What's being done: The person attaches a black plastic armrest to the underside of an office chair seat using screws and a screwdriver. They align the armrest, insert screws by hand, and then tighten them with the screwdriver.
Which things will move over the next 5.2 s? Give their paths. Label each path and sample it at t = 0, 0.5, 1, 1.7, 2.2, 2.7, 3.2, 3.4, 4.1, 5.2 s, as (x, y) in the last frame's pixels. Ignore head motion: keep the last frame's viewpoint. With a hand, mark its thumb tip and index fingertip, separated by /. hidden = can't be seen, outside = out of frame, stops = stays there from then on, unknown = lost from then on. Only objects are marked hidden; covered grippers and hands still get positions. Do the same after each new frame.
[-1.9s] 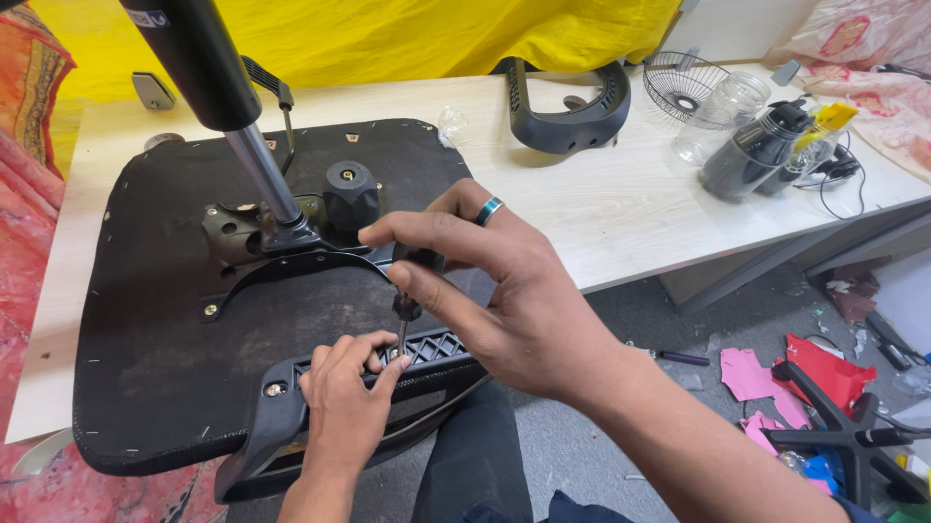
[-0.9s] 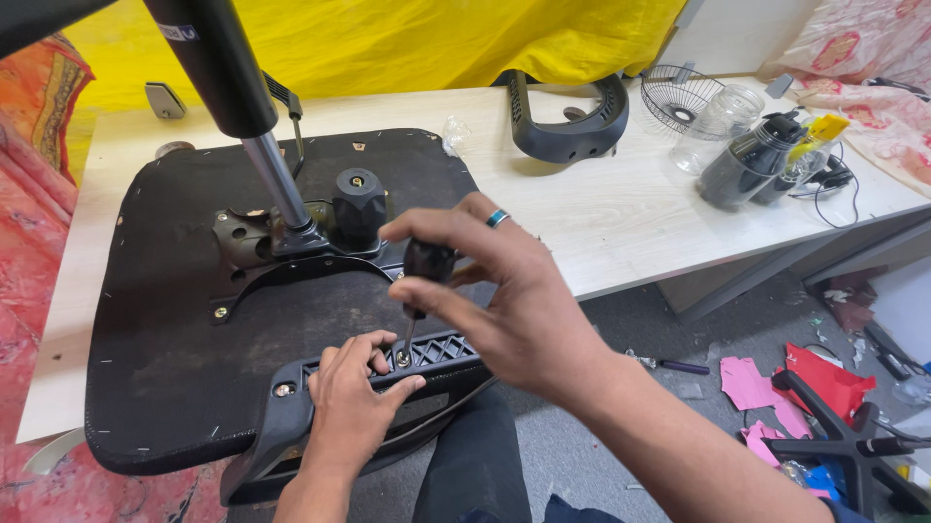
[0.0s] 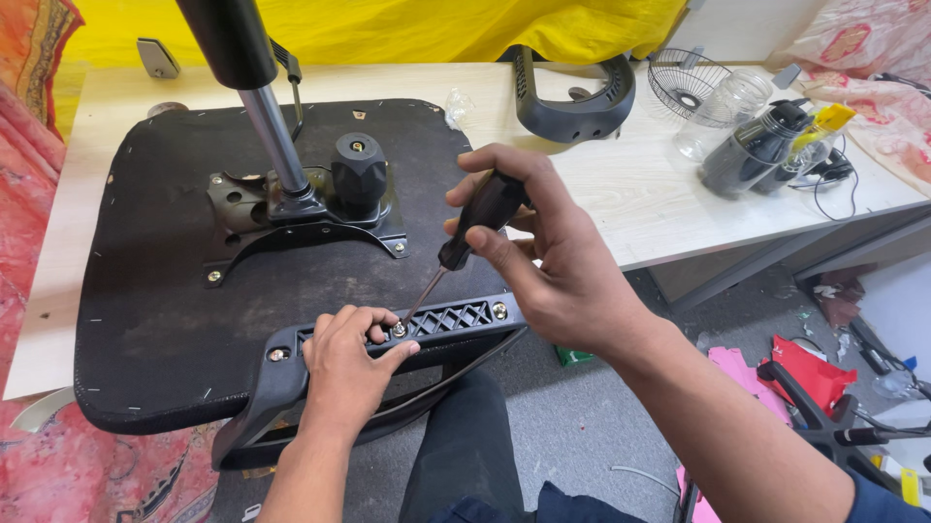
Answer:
black-handled screwdriver: (458, 248) (458, 249) (424, 243) (417, 240) (402, 249) (526, 240) (576, 228) (588, 228) (617, 233) (590, 223)
left hand: (416, 353)/(397, 330) (416, 353)/(397, 332) (415, 352)/(396, 331) (415, 353)/(396, 329) (410, 353)/(388, 333) (426, 346)/(412, 312) (464, 349)/(457, 302) (485, 345)/(481, 300) (506, 314)/(502, 305) (505, 315)/(504, 307)
right hand: (472, 241)/(469, 165) (462, 235)/(458, 164) (439, 216)/(392, 138) (408, 226)/(385, 184) (374, 274)/(345, 195) (539, 207)/(543, 143) (598, 201)/(613, 142) (616, 198)/(630, 139) (643, 214)/(650, 160) (619, 199)/(621, 188)

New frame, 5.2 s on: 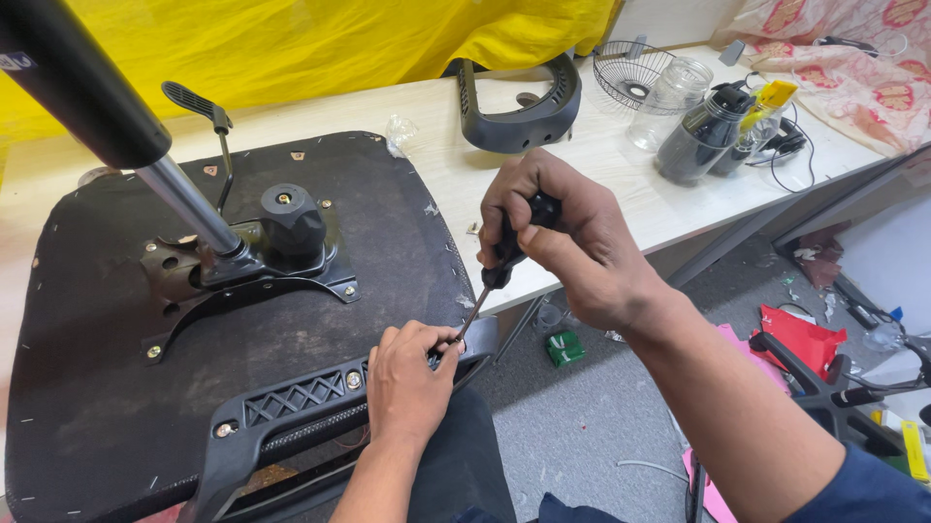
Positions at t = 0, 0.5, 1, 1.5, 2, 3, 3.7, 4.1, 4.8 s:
black-handled screwdriver: (500, 267) (490, 256) (477, 271) (466, 279) (469, 278) (488, 274) (474, 280) (462, 285) (448, 277)
right hand: (527, 237)/(527, 227) (487, 211)/(486, 190) (472, 242)/(464, 208) (459, 264)/(437, 223) (460, 261)/(447, 215) (514, 255)/(493, 204) (457, 277)/(442, 228) (429, 287)/(422, 247) (456, 275)/(414, 220)

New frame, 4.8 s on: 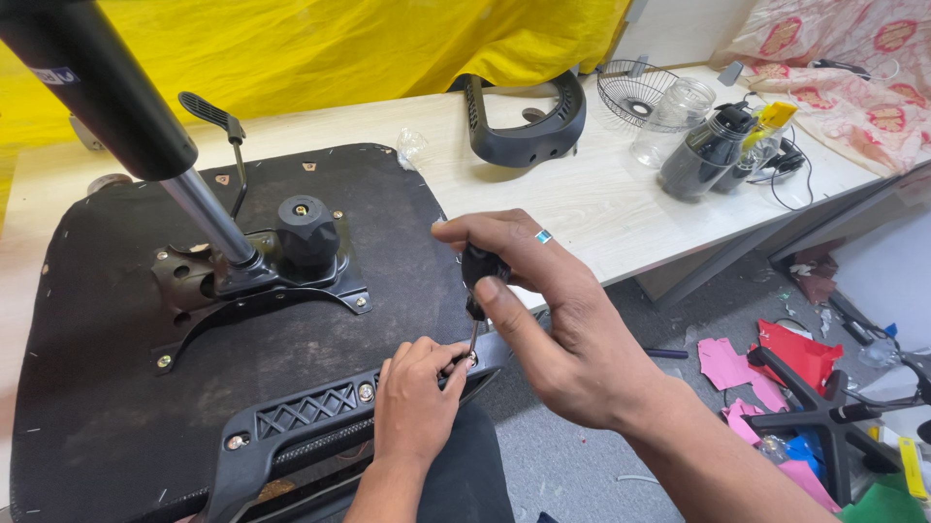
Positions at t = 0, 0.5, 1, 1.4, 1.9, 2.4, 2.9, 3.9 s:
black-handled screwdriver: (479, 295) (482, 293) (506, 289) (518, 288) (515, 294) (507, 298) (503, 297) (514, 288)
right hand: (485, 293)/(447, 237) (459, 291)/(451, 241) (503, 274)/(496, 228) (538, 266)/(522, 219) (518, 275)/(509, 223) (505, 278)/(491, 231) (504, 278)/(486, 228) (549, 264)/(530, 209)

